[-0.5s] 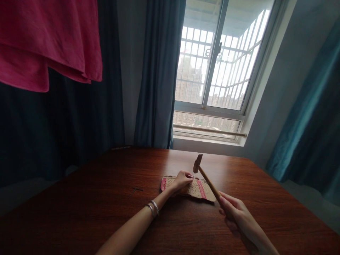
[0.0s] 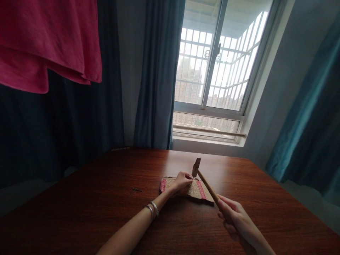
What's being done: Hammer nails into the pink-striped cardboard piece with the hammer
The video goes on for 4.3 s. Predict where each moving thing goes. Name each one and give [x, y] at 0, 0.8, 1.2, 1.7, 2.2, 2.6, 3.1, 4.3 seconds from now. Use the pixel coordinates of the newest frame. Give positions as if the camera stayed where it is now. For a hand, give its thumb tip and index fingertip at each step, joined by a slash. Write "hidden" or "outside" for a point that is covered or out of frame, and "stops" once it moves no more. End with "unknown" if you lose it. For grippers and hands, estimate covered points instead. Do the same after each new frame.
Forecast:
wooden-handled hammer: [208, 187] [208, 190] [210, 188] [208, 190] [209, 190] [215, 187] [235, 194] [236, 198]
left hand: [192, 181]/[193, 181] [192, 181]/[193, 181] [192, 181]/[193, 182] [192, 181]/[193, 181] [192, 181]/[193, 181] [193, 179]/[194, 175] [186, 168]/[189, 170] [186, 168]/[189, 170]
right hand: [218, 199]/[212, 193] [218, 201]/[212, 195] [219, 202]/[213, 195] [218, 203]/[212, 195] [217, 203]/[212, 196] [223, 202]/[219, 195] [239, 207]/[238, 201] [239, 212]/[237, 207]

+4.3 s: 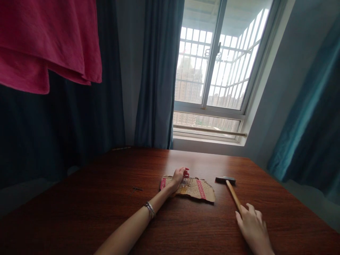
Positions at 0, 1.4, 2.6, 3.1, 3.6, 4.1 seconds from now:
wooden-handled hammer: [235, 198] [241, 208] stops
small dark nail: [135, 188] hidden [174, 171] [192, 175] [194, 176] [197, 178]
left hand: [185, 168]/[189, 170] [161, 172]/[161, 173] [173, 174]/[172, 176] [192, 176]/[191, 179] [195, 177]/[194, 179] [192, 171]/[193, 168]
right hand: [238, 212]/[237, 206] [200, 183]/[197, 182] [199, 180]/[195, 176] [196, 177]/[192, 175] [196, 177]/[194, 176] [199, 175]/[197, 175]

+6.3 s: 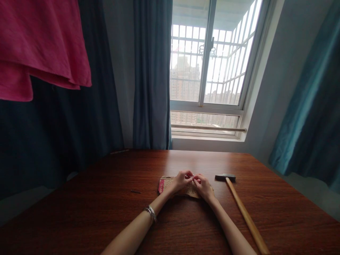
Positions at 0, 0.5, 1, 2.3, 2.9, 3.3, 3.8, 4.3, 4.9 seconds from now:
wooden-handled hammer: [241, 206] [241, 206] [241, 206] [240, 203] [215, 192] [213, 190] [210, 194] [212, 189] [211, 192]
right hand: [194, 178]/[191, 180] [194, 178]/[191, 180] [194, 179]/[191, 181] [248, 221]/[249, 227] [231, 214]/[228, 219] [228, 214]/[220, 209] [225, 216]/[217, 208] stops

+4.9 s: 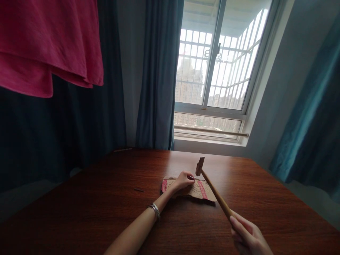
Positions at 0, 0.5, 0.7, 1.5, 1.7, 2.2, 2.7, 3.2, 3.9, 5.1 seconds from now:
wooden-handled hammer: [216, 193] [214, 197] [215, 192] [214, 196] [215, 192] [214, 196] [231, 197] [239, 200] [237, 204] [238, 208]
right hand: [229, 218]/[221, 210] [229, 218]/[220, 211] [229, 217]/[221, 209] [229, 217]/[220, 211] [229, 216]/[220, 209] [229, 218]/[220, 212] [238, 215]/[237, 206] [247, 217]/[247, 210] [247, 223]/[246, 213] [204, 187]/[200, 187]

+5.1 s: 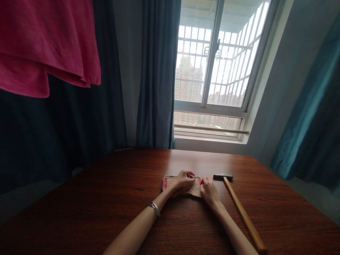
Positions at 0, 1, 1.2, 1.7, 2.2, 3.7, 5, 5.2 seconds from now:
small dark nail: [140, 189] [140, 189] [140, 189] [140, 191] [157, 176] [197, 176] stops
left hand: [195, 180]/[195, 176] [143, 180]/[138, 182] [142, 183]/[134, 189] [139, 189]/[137, 192] [157, 178]/[156, 180] [194, 178]/[195, 168] [197, 176]/[198, 175] [195, 180]/[199, 175]
right hand: [204, 185]/[201, 184] [205, 183]/[202, 185] [204, 184]/[202, 186] [206, 184]/[203, 186] [202, 183]/[199, 183] [201, 175]/[199, 174] [198, 176]/[195, 176] [198, 176]/[196, 176]

